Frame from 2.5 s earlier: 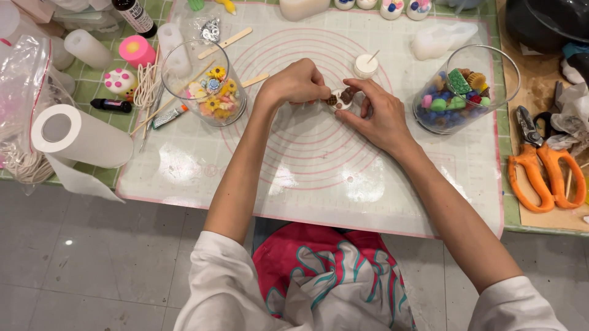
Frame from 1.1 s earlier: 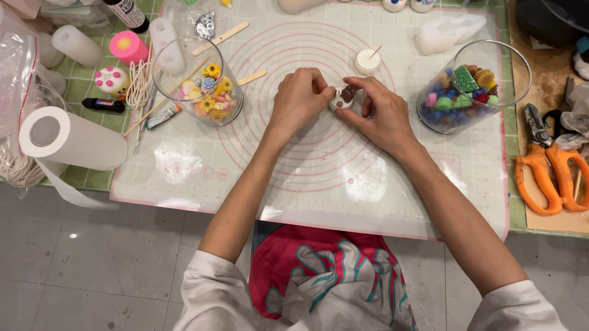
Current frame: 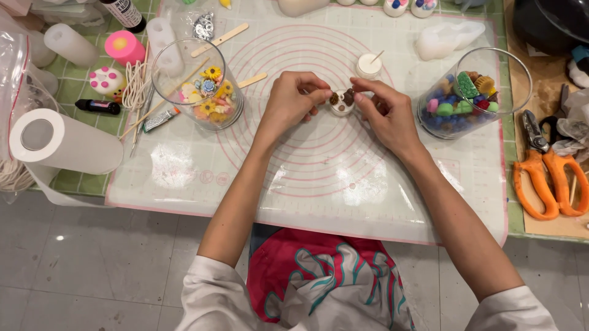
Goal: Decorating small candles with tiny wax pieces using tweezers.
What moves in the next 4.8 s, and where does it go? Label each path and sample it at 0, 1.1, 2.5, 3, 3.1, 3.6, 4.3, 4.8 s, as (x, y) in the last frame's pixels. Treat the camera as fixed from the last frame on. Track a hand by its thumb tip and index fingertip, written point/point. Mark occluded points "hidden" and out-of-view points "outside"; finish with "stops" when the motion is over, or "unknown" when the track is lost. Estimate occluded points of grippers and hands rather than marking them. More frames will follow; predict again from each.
left hand: (328, 90)/(328, 89) (332, 103)/(334, 96) (343, 112)/(339, 100) (337, 118)/(338, 94) (334, 111)/(338, 96) (333, 113)/(342, 88) (347, 108)/(351, 93) (347, 99)/(345, 93)
right hand: (359, 95)/(355, 76) (355, 102)/(350, 90) (353, 107)/(350, 91) (349, 119)/(352, 83) (347, 122)/(350, 83) (355, 117)/(359, 72) stops

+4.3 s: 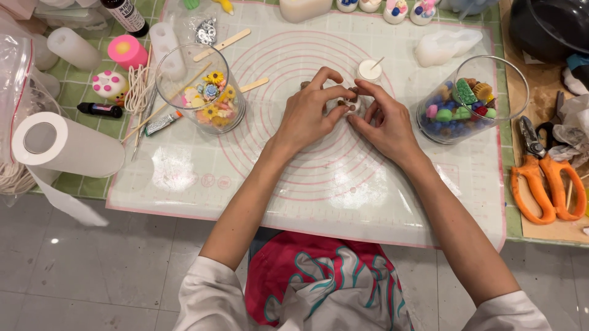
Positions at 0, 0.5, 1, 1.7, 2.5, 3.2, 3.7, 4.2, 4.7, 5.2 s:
white tealight with dark brown decorations: (350, 103) (351, 103) (348, 101) (373, 14) (366, 9) (342, 19) stops
white tealight with long wick: (369, 72) (369, 72) (369, 72) (369, 72) (369, 72) (369, 72) (369, 72) (369, 72) (330, 103) (329, 109)
left hand: (348, 112)/(353, 98) (348, 103)/(346, 97) (344, 119)/(355, 72) (373, 28)/outside (368, 23)/outside (338, 19)/outside (303, 98)/(310, 77) (310, 91)/(312, 74) (298, 81)/(296, 64) (281, 73)/(287, 62)
right hand: (351, 121)/(357, 80) (351, 120)/(357, 80) (355, 120)/(358, 78) (373, 102)/(373, 67) (370, 101)/(367, 70) (374, 88)/(380, 77) (365, 103)/(412, 50) (364, 97)/(405, 40) (329, 122)/(343, 66) (326, 133)/(337, 91)

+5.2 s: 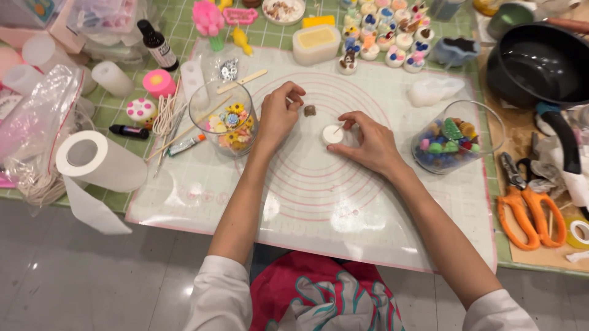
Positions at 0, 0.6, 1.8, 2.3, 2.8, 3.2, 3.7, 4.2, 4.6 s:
small brown square wax piece: (309, 110) (309, 114) (324, 126) (324, 125) (311, 121) stops
left hand: (295, 103)/(300, 94) (309, 113)/(300, 105) (323, 127)/(322, 115) (323, 126)/(322, 112) (313, 110)/(314, 98) (455, 122)/(464, 120) (426, 139)/(441, 121) (428, 130)/(442, 122) (434, 126)/(443, 119)
right hand: (330, 154)/(341, 120) (333, 149)/(334, 125) (333, 147)/(340, 112) (326, 151)/(339, 107) (325, 149)/(341, 106) (332, 145)/(347, 102) stops

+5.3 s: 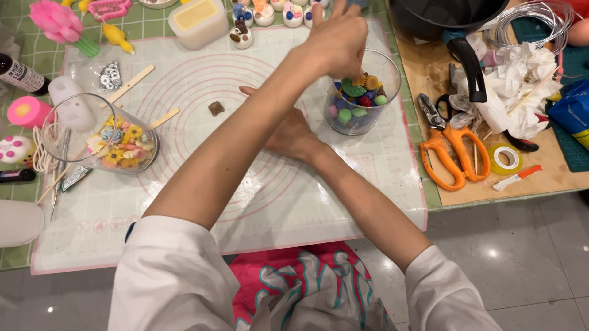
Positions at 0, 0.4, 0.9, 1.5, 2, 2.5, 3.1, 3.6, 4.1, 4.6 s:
small brown square wax piece: (216, 109) (216, 109) (216, 109) (216, 109) (216, 109) (227, 107) (235, 109) (237, 111) (237, 116) (236, 117)
small amber wax piece: hidden hidden (357, 60) (234, 99) (266, 88) (262, 100) (256, 108) (249, 110) stops
left hand: (352, 83)/(351, 70) (345, 78)/(353, 72) (345, 60)/(344, 54) (220, 103)/(223, 100) (220, 92)/(217, 80) (225, 108)/(221, 101) (233, 112)/(230, 104) (239, 113)/(237, 103) (239, 118)/(239, 107) (241, 126)/(237, 110)
right hand: (246, 136)/(243, 87) (244, 134)/(243, 88) (246, 141)/(252, 101) (252, 110)/(249, 93) (273, 86)/(271, 88) (269, 98)/(266, 99) (257, 108)/(257, 104) (251, 106)/(249, 104) (252, 107)/(249, 105) (252, 116)/(245, 106)

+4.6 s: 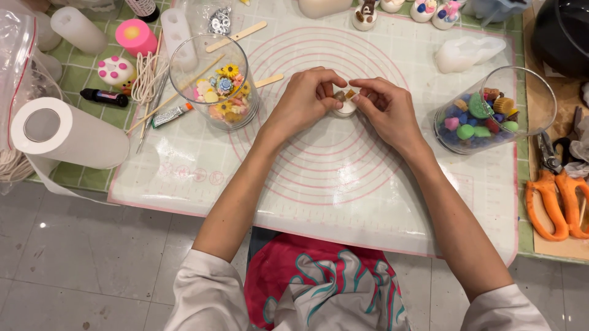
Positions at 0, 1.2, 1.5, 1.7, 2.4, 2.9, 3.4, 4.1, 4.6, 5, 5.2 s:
left hand: (340, 106)/(342, 89) (341, 104)/(344, 90) (340, 101)/(342, 92) (340, 102)/(342, 92) (341, 102)/(343, 94) (344, 97)/(345, 89) (342, 98)/(343, 92) (358, 95)/(356, 88) (349, 93)/(343, 94) (349, 123)/(356, 90) (355, 116)/(351, 83)
right hand: (355, 99)/(350, 87) (355, 98)/(354, 90) (355, 98)/(353, 90) (356, 98)/(352, 88) (354, 100)/(353, 93) (360, 95)/(355, 87) (357, 97)/(355, 94) (345, 119)/(351, 85) (350, 108)/(352, 97) (353, 100)/(354, 87) (359, 96)/(359, 86)

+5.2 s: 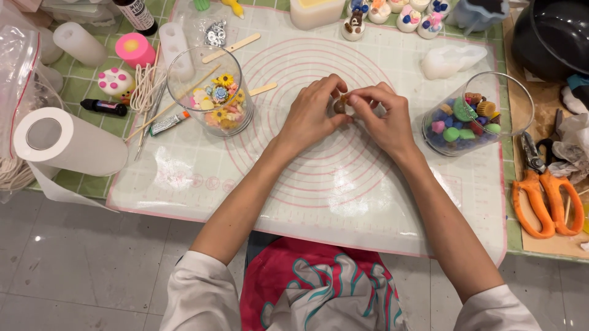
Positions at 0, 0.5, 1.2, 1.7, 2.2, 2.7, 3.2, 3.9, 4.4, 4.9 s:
left hand: (348, 122)/(343, 91) (343, 104)/(345, 100) (348, 105)/(345, 97) (345, 101)/(345, 99) (345, 98)/(343, 97) (347, 101)/(344, 97) (347, 104)/(346, 98) (347, 103)/(344, 98) (347, 101)/(343, 99) (340, 96)/(340, 91)
right hand: (351, 102)/(351, 93) (355, 105)/(355, 97) (354, 108)/(363, 100) (350, 104)/(357, 101) (353, 107)/(357, 96) (354, 106)/(355, 102) stops

